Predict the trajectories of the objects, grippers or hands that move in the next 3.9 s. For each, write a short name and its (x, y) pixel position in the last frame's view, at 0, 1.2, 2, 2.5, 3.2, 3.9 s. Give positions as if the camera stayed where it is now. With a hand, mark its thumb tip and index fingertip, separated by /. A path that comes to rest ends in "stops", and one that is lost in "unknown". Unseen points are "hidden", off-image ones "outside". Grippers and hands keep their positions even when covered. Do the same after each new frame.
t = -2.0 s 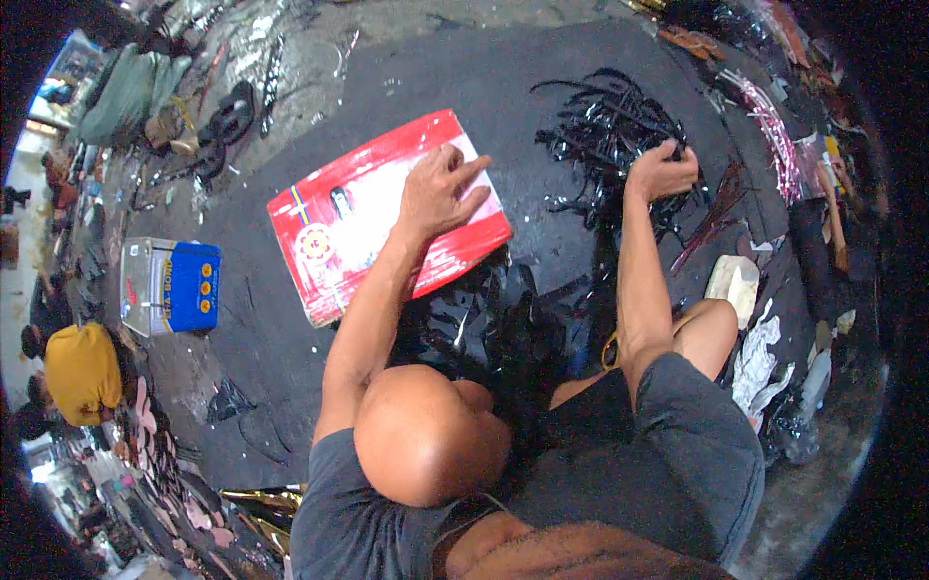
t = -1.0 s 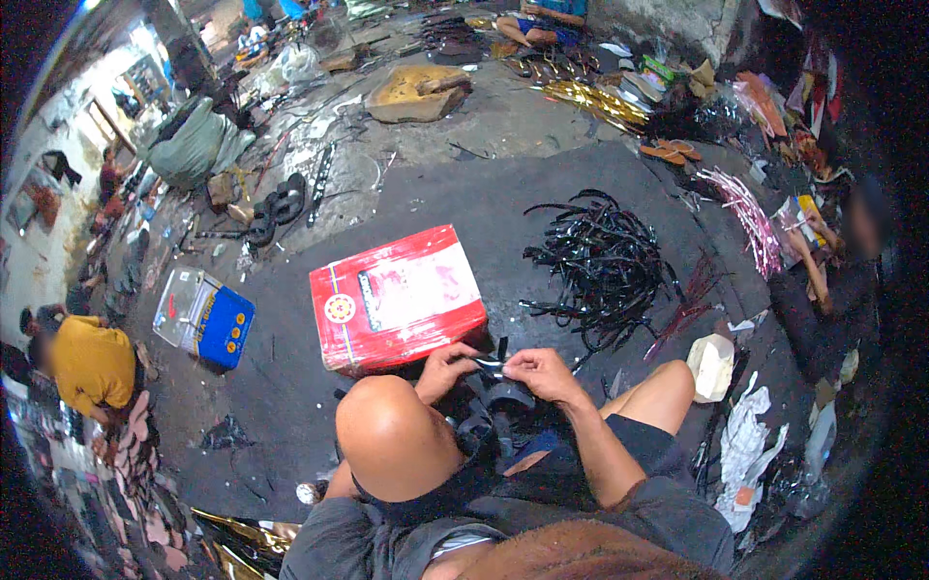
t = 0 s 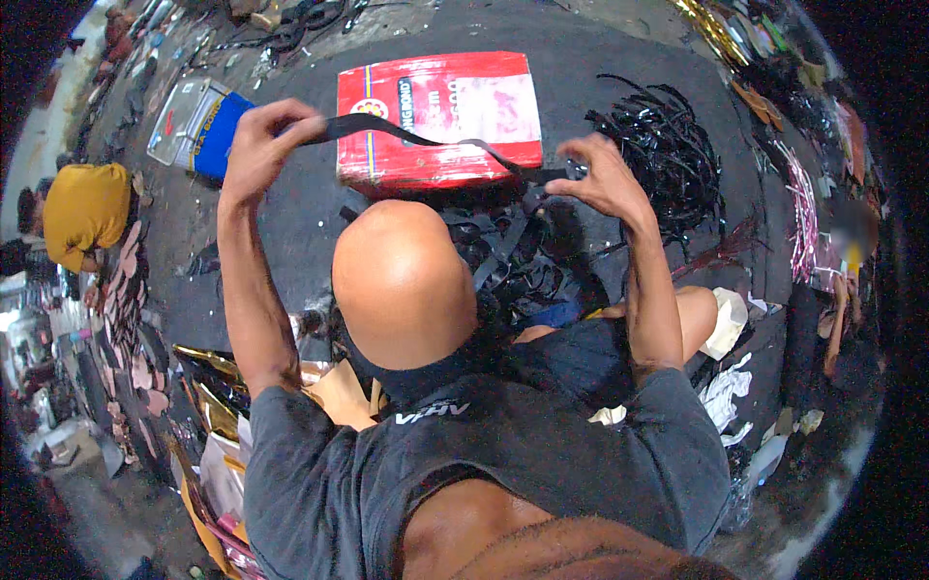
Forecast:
long black strip: (428, 142) (400, 135) (406, 130) (404, 130) stops
left hand: (329, 125)/(325, 127) (482, 102)/(483, 81) (514, 121)/(509, 111) (513, 125)/(509, 116) (509, 119)/(507, 114) (522, 117)/(521, 114)
right hand: (548, 166)/(556, 138) (496, 115)/(507, 104) (523, 120)/(525, 109) (524, 124)/(524, 113) (524, 119)/(529, 113) (532, 106)/(538, 117)

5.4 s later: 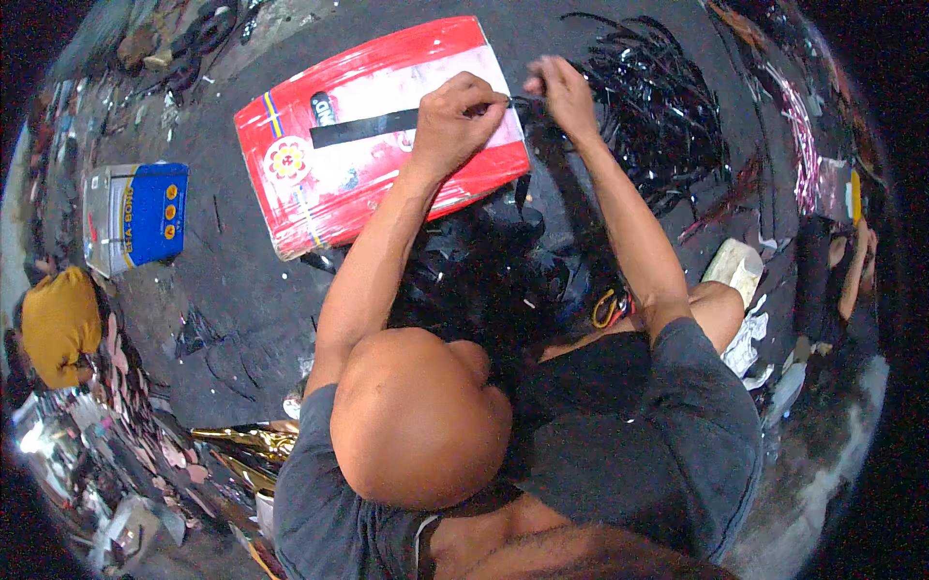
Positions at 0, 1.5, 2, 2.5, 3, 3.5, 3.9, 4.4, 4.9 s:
long black strip: (406, 120) (541, 116) (703, 129) hidden hidden hidden hidden hidden hidden
long black strip: hidden hidden hidden (500, 214) (402, 174) (347, 146) (329, 150) stops
left hand: (498, 104)/(498, 101) (491, 126)/(509, 106) (489, 265)/(489, 242) (509, 219)/(517, 206) (170, 129)/(168, 125) (207, 202)/(205, 203) (464, 110)/(461, 88) (472, 107)/(465, 98) (467, 103)/(462, 97)
right hand: (538, 65)/(532, 72) (570, 104)/(576, 103) (705, 104)/(705, 110) (514, 219)/(495, 218) (554, 252)/(541, 256) (472, 116)/(471, 113) (466, 96)/(468, 78) (485, 109)/(481, 92) (486, 96)/(489, 85)

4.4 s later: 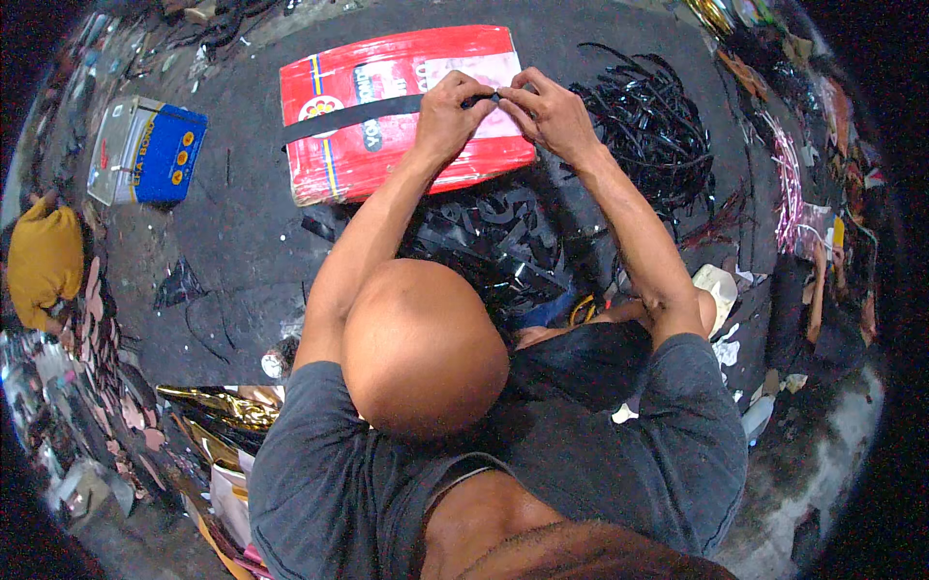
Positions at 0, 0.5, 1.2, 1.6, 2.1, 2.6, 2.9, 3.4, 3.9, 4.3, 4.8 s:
long black strip: (360, 112) (360, 113) (373, 120) (379, 112) (390, 109) (433, 99) (438, 94) (544, 120) (566, 150) (657, 144) hidden
left hand: (494, 103)/(489, 94) (490, 99)/(487, 93) (511, 101)/(507, 97) (520, 93)/(517, 90) (515, 97)/(515, 93) (515, 94)/(512, 92) (512, 96)/(512, 95) (520, 97)/(520, 96) (508, 116)/(530, 101) (507, 112)/(525, 94) (519, 241)/(531, 215)
right hand: (505, 105)/(504, 91) (507, 96)/(511, 88) (525, 88)/(528, 99) (545, 67)/(533, 86) (530, 76)/(536, 86) (585, 127)/(592, 137) (521, 50)/(524, 57) (561, 113)/(563, 114) (581, 124)/(585, 130) (674, 118)/(676, 120) (488, 262)/(487, 252)

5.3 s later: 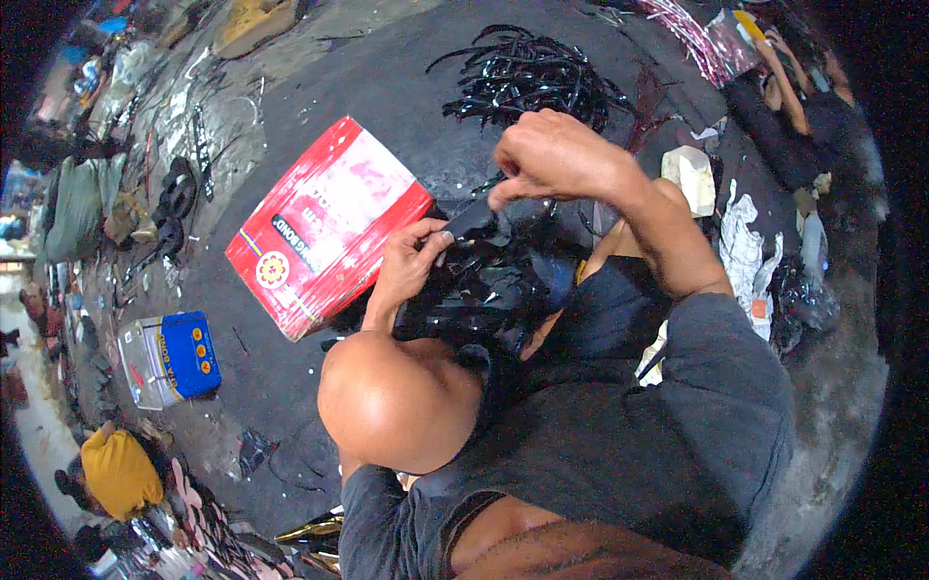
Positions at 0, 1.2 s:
long black strip: (470, 219) (292, 259)
left hand: (455, 235)/(455, 230) (240, 344)/(238, 349)
right hand: (498, 201)/(525, 170) (363, 171)/(369, 170)

